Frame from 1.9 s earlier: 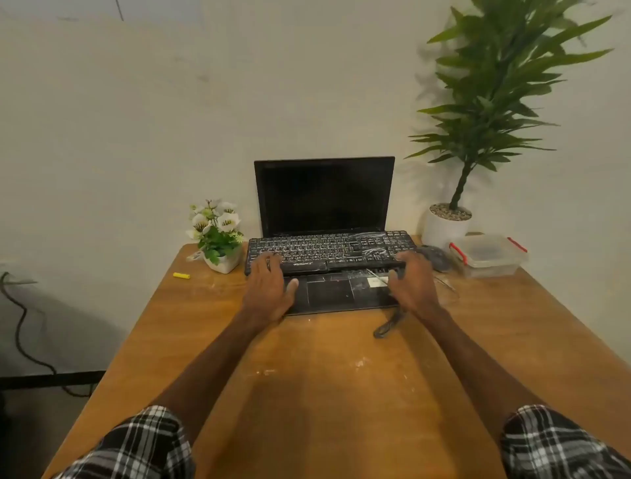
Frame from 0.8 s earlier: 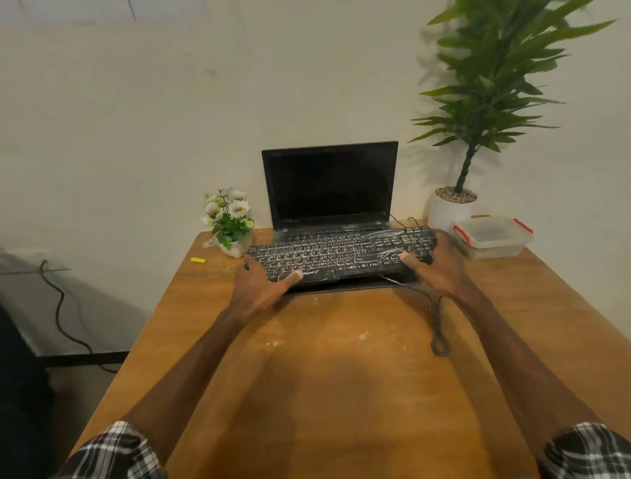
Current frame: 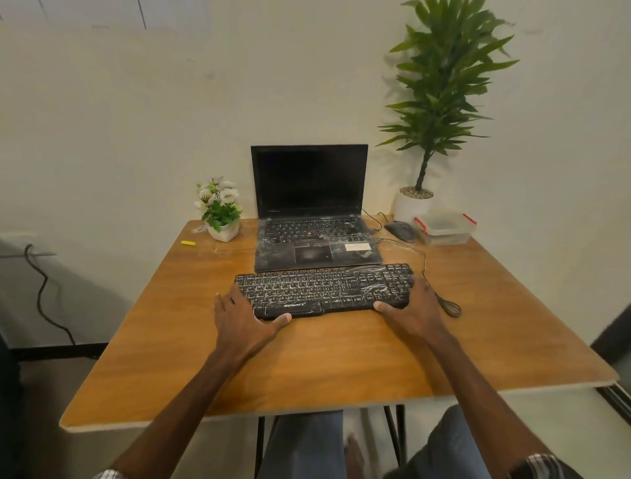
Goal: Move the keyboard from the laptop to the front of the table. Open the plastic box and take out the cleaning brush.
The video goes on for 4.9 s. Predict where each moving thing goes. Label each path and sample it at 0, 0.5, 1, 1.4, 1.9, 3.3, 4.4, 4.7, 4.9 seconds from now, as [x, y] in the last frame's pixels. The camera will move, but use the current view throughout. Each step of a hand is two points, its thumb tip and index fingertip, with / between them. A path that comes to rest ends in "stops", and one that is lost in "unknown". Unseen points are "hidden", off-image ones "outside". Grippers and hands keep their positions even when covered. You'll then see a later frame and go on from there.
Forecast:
clear plastic box with red latches: [445, 230] [445, 230] [445, 230] [445, 230] [446, 227] [467, 262] [480, 261] stops
clear plastic lid: [445, 222] [445, 222] [445, 222] [445, 222] [446, 219] [467, 253] [480, 252] stops
left hand: [293, 314]/[232, 284] [291, 306]/[243, 276] [365, 292]/[343, 259] [406, 266]/[394, 244] [432, 232]/[421, 228] [438, 263]/[435, 262] [448, 256]/[444, 258] stops
right hand: [372, 304]/[410, 280] [368, 297]/[406, 268] [378, 285]/[398, 260] [416, 266]/[431, 250] [458, 222]/[474, 220] [484, 261]/[493, 256] [510, 252]/[525, 249] [516, 256]/[515, 258] [514, 253]/[514, 255]

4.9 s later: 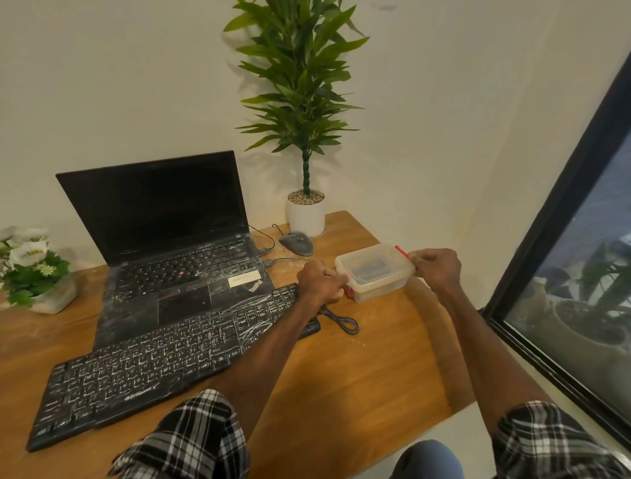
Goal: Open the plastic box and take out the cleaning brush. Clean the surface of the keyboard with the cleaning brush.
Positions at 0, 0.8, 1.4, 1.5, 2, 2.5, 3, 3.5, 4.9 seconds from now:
clear plastic box with red latches: [376, 275] [376, 275] [376, 275] [376, 275] [369, 276] [361, 274] [366, 275] stops
clear plastic lid: [375, 265] [375, 260] [405, 307] [404, 313] [393, 312] stops
black cleaning brush: [372, 271] [372, 271] [372, 271] [372, 271] [372, 271] [361, 275] [337, 269] [255, 312] [196, 290]
left hand: [346, 277]/[340, 279] [347, 273]/[337, 256] [363, 324]/[372, 315] [361, 330]/[373, 323] [351, 307]/[359, 288] [345, 306]/[353, 294] [318, 272]/[321, 280] [248, 325]/[246, 314] [201, 310]/[194, 301]
right hand: [409, 256]/[409, 257] [411, 255]/[412, 253] [456, 307]/[440, 300] [450, 309]/[437, 304] [390, 286]/[395, 269] [350, 282]/[369, 261] [328, 294]/[334, 239] [261, 312]/[261, 286] [196, 277]/[186, 288]

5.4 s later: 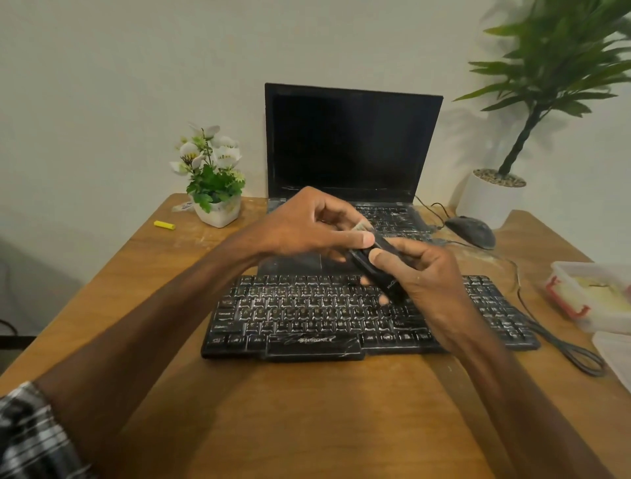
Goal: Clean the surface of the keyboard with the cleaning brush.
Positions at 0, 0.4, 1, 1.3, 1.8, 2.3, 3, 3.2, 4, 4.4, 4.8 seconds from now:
black cleaning brush: [379, 265] [383, 238] [288, 232] [248, 243] [229, 251] [234, 249] [224, 250] [227, 251] [233, 250] [248, 251] [243, 251]
left hand: [362, 239]/[366, 232] [358, 236]/[350, 222] [270, 278]/[259, 241] [231, 356]/[227, 235] [226, 361]/[201, 222] [228, 359]/[210, 227] [226, 360]/[222, 242] [227, 366]/[226, 250] [223, 361]/[227, 263] [222, 360]/[234, 264] [223, 360]/[231, 267]
right hand: [375, 253]/[372, 239] [376, 237]/[385, 230] [277, 243]/[288, 222] [240, 257]/[245, 235] [228, 273]/[234, 256] [230, 270]/[233, 240] [219, 272]/[224, 240] [223, 274]/[227, 240] [228, 266]/[238, 223] [248, 269]/[250, 229] [245, 269]/[245, 225]

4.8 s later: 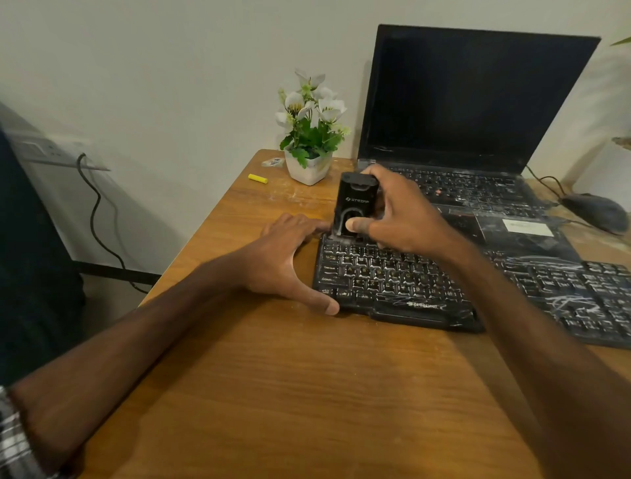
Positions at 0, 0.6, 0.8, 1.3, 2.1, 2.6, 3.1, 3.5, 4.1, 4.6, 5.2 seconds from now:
black cleaning brush: [354, 206] [371, 208] [389, 211] [404, 213] [421, 216] [426, 216] [446, 215] [475, 215] [464, 219] [490, 220] [503, 224]
left hand: [335, 308]/[331, 223] [335, 305]/[339, 229] [334, 305]/[338, 228] [334, 304]/[337, 228] [335, 306]/[339, 230] [338, 304]/[339, 228] [337, 304]/[339, 228] [340, 306]/[342, 228] [446, 326]/[433, 232] [453, 328]/[444, 230] [452, 327]/[442, 230]
right hand: [351, 226]/[353, 181] [367, 228]/[368, 185] [388, 230]/[384, 190] [402, 233]/[399, 194] [416, 237]/[416, 197] [419, 236]/[422, 195] [437, 236]/[444, 193] [470, 235]/[469, 191] [457, 238]/[462, 196] [481, 240]/[490, 189] [494, 242]/[502, 197]

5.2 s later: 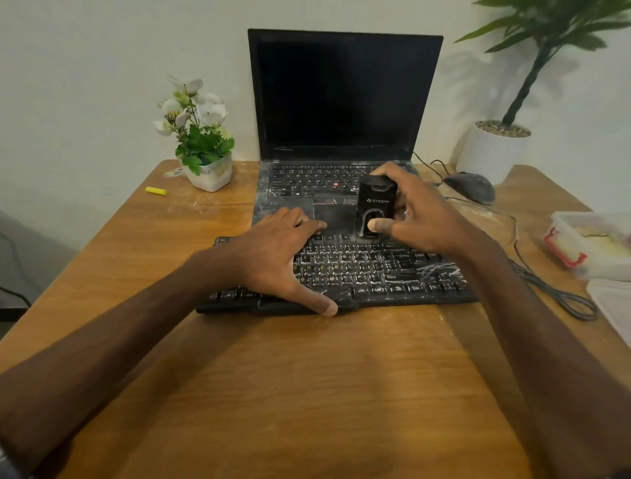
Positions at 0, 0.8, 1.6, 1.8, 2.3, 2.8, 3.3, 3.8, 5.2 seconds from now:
black cleaning brush: [375, 207] [379, 206] [407, 209] [406, 206] [419, 198] [383, 200] [352, 208] [338, 207] [436, 206]
left hand: [333, 309]/[330, 220] [333, 308]/[333, 225] [334, 308]/[334, 224] [335, 308]/[333, 224] [334, 309]/[334, 225] [335, 309]/[333, 226] [335, 310]/[329, 200] [338, 311]/[331, 193] [414, 307]/[391, 208]
right hand: [371, 225]/[370, 183] [376, 225]/[378, 182] [406, 229]/[404, 184] [401, 225]/[404, 184] [412, 217]/[417, 175] [377, 218]/[382, 179] [349, 227]/[347, 186] [338, 226]/[337, 187] [432, 224]/[433, 179]

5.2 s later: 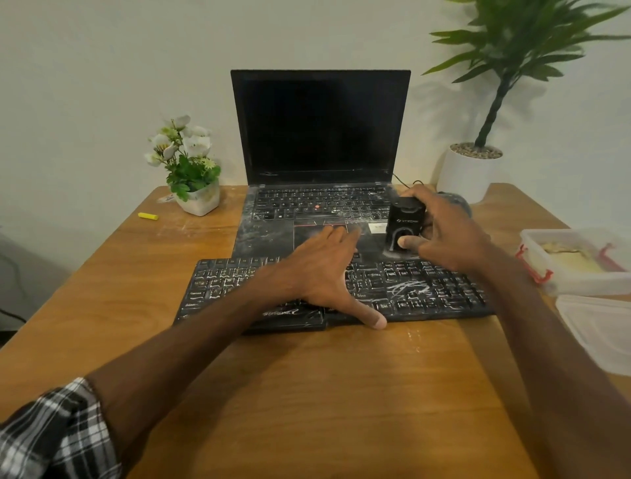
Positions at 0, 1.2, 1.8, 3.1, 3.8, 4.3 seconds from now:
black cleaning brush: [403, 227] [398, 228] [431, 227] [448, 229] [457, 217] [466, 219]
left hand: [380, 325]/[363, 229] [378, 325]/[361, 234] [377, 324]/[362, 232] [379, 324]/[364, 237] stops
right hand: [401, 244]/[399, 202] [399, 247]/[395, 208] [426, 244]/[427, 206] [445, 247]/[445, 212] [450, 236]/[456, 200] [458, 238]/[467, 203]

